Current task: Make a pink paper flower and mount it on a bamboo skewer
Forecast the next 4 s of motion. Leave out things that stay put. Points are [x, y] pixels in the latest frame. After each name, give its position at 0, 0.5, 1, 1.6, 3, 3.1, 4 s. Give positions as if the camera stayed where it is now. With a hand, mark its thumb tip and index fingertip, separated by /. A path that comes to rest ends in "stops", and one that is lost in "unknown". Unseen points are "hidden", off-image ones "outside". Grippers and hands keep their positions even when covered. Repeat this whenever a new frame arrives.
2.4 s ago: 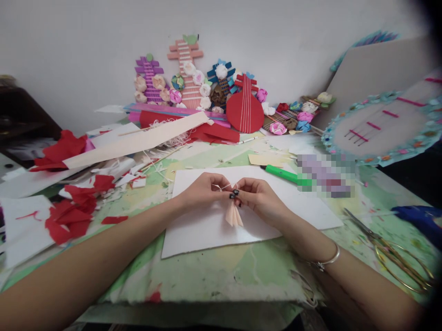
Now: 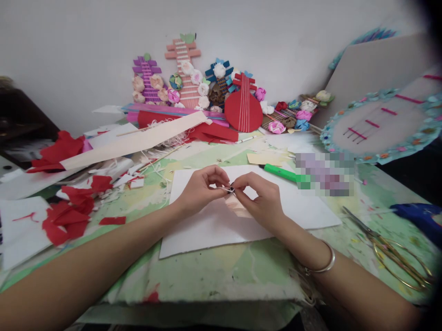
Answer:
pleated pink paper: [237, 200] [233, 189] [230, 191] [228, 188] [244, 175] [245, 175] [240, 180]
thin white string: [227, 188] [226, 184] [226, 185] [221, 180] [207, 179] [208, 181] [220, 182]
left hand: [228, 192]/[227, 184] [225, 185]/[223, 182] [225, 185]/[220, 182] [221, 181]/[220, 176] [212, 165]/[212, 169] [215, 166]/[213, 173] [233, 186]/[236, 188]
right hand: [239, 188]/[235, 192] [239, 187]/[240, 187] [235, 190]/[238, 191] [233, 187]/[237, 185] [240, 177]/[236, 178] [242, 175]/[237, 178] [240, 182]/[246, 179]

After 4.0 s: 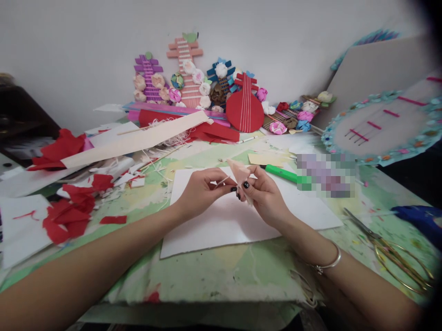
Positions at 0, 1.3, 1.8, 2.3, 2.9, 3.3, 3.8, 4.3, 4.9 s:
pleated pink paper: [242, 180] [234, 186] [233, 188] [234, 187] [238, 199] [238, 201] [234, 202] [235, 200] [234, 197]
thin white string: [222, 182] [221, 180] [222, 182] [224, 180] [229, 185] [229, 185] [229, 185] [228, 186] [233, 187]
left hand: [235, 187]/[238, 188] [232, 188]/[233, 190] [229, 194]/[230, 195] [230, 187]/[229, 191] [237, 187]/[227, 196] [240, 192]/[225, 195] [236, 198]/[223, 195] [238, 198]/[221, 194] [233, 185]/[226, 196]
right hand: [243, 182]/[248, 179] [243, 187]/[241, 192] [243, 192]/[244, 196] [242, 185]/[239, 192] [240, 185]/[239, 193] [239, 185]/[238, 193] [238, 186]/[235, 194] [239, 186]/[238, 195] [239, 188]/[243, 196]

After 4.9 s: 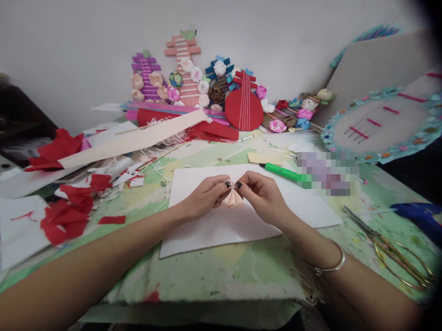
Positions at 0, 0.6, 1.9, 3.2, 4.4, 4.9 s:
pleated pink paper: [233, 196] [237, 198] [237, 191] [238, 188] [237, 188] [235, 190]
gold-handled scissors: [382, 243] [382, 243] [382, 243] [382, 243] [380, 244] [402, 247]
right hand: [238, 187]/[242, 195] [241, 190]/[245, 195] [235, 180]/[240, 190] [232, 179]/[241, 189] [389, 254]/[394, 258] [394, 252]/[383, 244]

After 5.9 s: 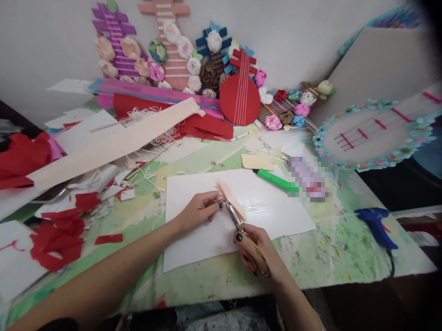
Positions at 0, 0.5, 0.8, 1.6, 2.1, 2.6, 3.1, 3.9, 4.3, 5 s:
pleated pink paper: [231, 200] [232, 202] [231, 203] [230, 207] [234, 210] [229, 213] [231, 215] [233, 215] [237, 219] [240, 219]
thin white string: [222, 199] [223, 202] [223, 204] [225, 206] [224, 213] [229, 209] [229, 210] [230, 212] [231, 212] [212, 202]
gold-handled scissors: [244, 235] [244, 237] [245, 237] [249, 238] [253, 248] [249, 246] [249, 245] [250, 247] [250, 248] [308, 243]
left hand: [224, 204]/[224, 209] [225, 206]/[221, 214] [225, 207]/[220, 216] [224, 204]/[229, 208] [228, 216]/[231, 212] [229, 209]/[231, 214] [226, 208]/[222, 218] [228, 211]/[225, 221] [227, 209]/[224, 219] [214, 193]/[221, 181]
right hand: [235, 234]/[238, 244] [233, 234]/[238, 245] [233, 233]/[238, 246] [241, 234]/[242, 247] [248, 242]/[250, 262] [245, 234]/[242, 255] [244, 230]/[241, 253] [243, 232]/[242, 253] [244, 237]/[244, 258] unknown

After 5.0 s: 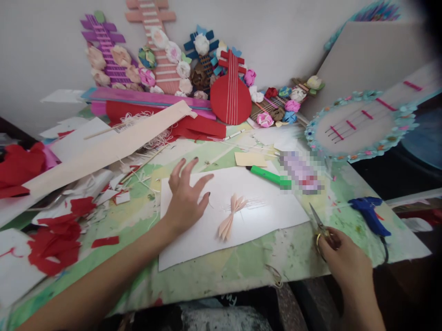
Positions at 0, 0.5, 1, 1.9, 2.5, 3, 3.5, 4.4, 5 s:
pleated pink paper: [232, 214] [236, 209] [234, 210] [225, 208] [222, 204] [223, 203] [220, 195] [204, 195] [203, 192]
thin white string: [204, 199] [192, 193] [192, 193] [192, 193] [192, 193] [192, 193] hidden hidden hidden
gold-handled scissors: [299, 234] [331, 230] [331, 230] [331, 230] [331, 230] [331, 230] [331, 230] [327, 226] [304, 227]
left hand: [206, 191]/[212, 179] [234, 213]/[233, 215] [229, 211]/[230, 216] [223, 208]/[223, 211] [222, 203]/[222, 207] [219, 201]/[223, 203] [224, 192]/[230, 191] [206, 195]/[206, 193] [205, 191]/[206, 190]

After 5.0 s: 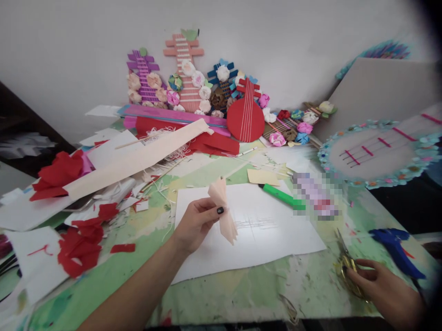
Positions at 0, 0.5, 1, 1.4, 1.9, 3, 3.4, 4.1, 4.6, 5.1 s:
gold-handled scissors: [322, 258] [291, 257] [249, 255] [248, 252] [248, 253] [245, 252] [248, 251] [254, 255] stops
left hand: [225, 209]/[224, 208] [228, 214]/[227, 212] [230, 216]/[229, 214] [230, 216]/[230, 215] [229, 216]/[230, 214] [231, 216]/[231, 214] [230, 214]/[231, 213] [230, 213]/[234, 208] [231, 214]/[234, 210] [231, 216]/[233, 213]

